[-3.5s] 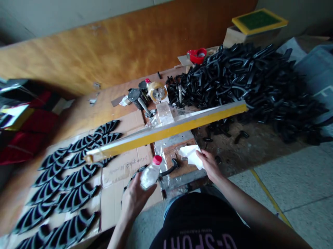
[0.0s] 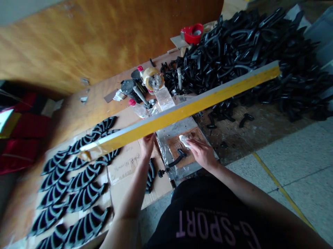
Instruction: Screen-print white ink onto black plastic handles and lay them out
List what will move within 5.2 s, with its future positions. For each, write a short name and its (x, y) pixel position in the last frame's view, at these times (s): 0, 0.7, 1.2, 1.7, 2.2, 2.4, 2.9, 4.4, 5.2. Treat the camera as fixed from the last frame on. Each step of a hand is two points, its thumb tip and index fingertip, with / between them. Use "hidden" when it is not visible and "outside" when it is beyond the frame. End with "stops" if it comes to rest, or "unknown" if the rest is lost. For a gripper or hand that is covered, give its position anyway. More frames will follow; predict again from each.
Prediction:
white wiping tissue: (185, 140) (178, 151) (199, 158) (232, 140) (224, 139) (219, 135) (245, 119) (193, 145) (202, 146)
curved black plastic handle: (176, 159) (178, 160) (177, 158) (202, 144) (202, 147) (207, 148) (215, 129) (234, 132) (234, 132)
right hand: (191, 148)/(184, 142) (185, 158)/(178, 157) (203, 152)/(197, 151) (234, 132)/(228, 132) (218, 140)/(217, 141) (214, 136)/(214, 136) (244, 116)/(242, 117) (180, 133)/(176, 133) (187, 135)/(183, 137)

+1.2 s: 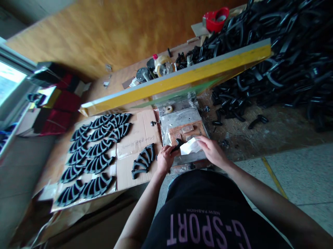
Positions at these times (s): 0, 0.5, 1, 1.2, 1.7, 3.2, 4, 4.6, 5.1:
white wiping tissue: (190, 146) (227, 135) (217, 131) (215, 128) (250, 116) (179, 128) (187, 131) (184, 142) (178, 144)
curved black plastic handle: (175, 147) (201, 138) (201, 141) (206, 142) (220, 126) (240, 132) stops
left hand: (176, 151)/(176, 147) (207, 140)/(207, 134) (206, 143)/(207, 137) (210, 145)/(211, 139) (222, 132)/(223, 121) (171, 116)/(171, 118) (177, 119)/(176, 123) (176, 133)/(177, 137) (162, 145)/(163, 144)
right hand: (198, 143)/(192, 141) (233, 128)/(228, 127) (214, 133)/(213, 134) (213, 129)/(212, 130) (250, 113)/(249, 115) (174, 119)/(172, 118) (181, 122)/(178, 123) (179, 133)/(178, 132) (177, 137)/(180, 134)

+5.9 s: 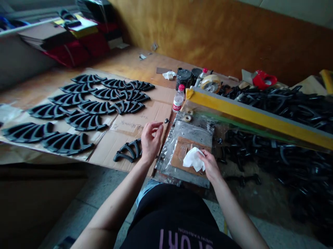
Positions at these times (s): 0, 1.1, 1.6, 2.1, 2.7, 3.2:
fan-shaped bunch of black handles: (129, 151) (129, 151) (133, 148) (137, 140) (119, 119) (148, 133)
left hand: (162, 128)/(164, 125) (162, 147)/(164, 146) (146, 154)/(142, 149) (144, 150)/(141, 143) (127, 127)/(123, 121) (162, 94)/(171, 92)
right hand: (197, 153)/(197, 153) (191, 158)/(196, 156) (164, 152)/(164, 146) (145, 150)/(147, 144) (150, 146)/(148, 139) (195, 157)/(193, 148)

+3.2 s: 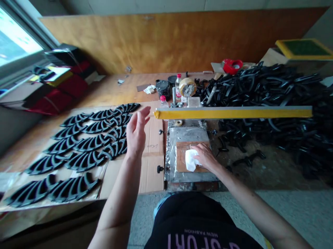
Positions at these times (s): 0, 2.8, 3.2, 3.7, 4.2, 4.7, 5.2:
yellow-edged screen printing frame: (229, 113) (203, 114) (214, 110) (204, 151) (194, 153) (194, 153) (202, 154)
white wiping tissue: (191, 159) (228, 174) stops
curved black plastic handle: hidden (222, 138) (196, 153) hidden hidden hidden hidden
small ink-covered squeegee: (194, 102) (194, 102) (194, 102) (194, 102) (194, 134) (195, 134) (196, 127)
left hand: (140, 116)/(149, 110) (148, 102)/(169, 106) (162, 103)/(174, 106) (164, 158)/(176, 150) (174, 170)/(170, 162) (174, 170)/(169, 162) (163, 161)/(171, 159)
right hand: (196, 156)/(191, 149) (224, 143)/(220, 141) (195, 154)/(197, 151) (220, 138)/(218, 141) (194, 141)/(193, 140) (201, 151)/(199, 153) (203, 122)/(203, 109)

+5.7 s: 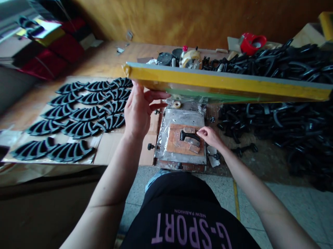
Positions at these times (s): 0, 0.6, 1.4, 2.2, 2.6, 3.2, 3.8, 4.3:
white wiping tissue: (213, 157) (213, 157) (213, 153) (196, 136) (201, 131) (204, 124) (205, 126) (206, 130)
left hand: (135, 77)/(152, 81) (164, 126)/(170, 124) (174, 146)/(177, 148) (189, 123)/(187, 125) (190, 116)/(188, 119) (194, 119)/(189, 119) (193, 123)/(195, 115) (197, 115)/(192, 115)
right hand: (197, 133)/(199, 134) (194, 136)/(196, 137) (213, 147)/(214, 148) (189, 124)/(190, 123) (194, 115)/(190, 115) (194, 113)/(189, 115) (195, 112)/(188, 111) (194, 115)/(192, 115)

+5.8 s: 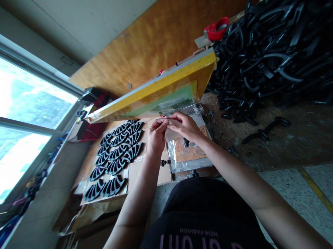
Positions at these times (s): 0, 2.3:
white wiping tissue: (171, 124) (164, 121)
right hand: (167, 126)/(167, 120) (161, 113)/(161, 113)

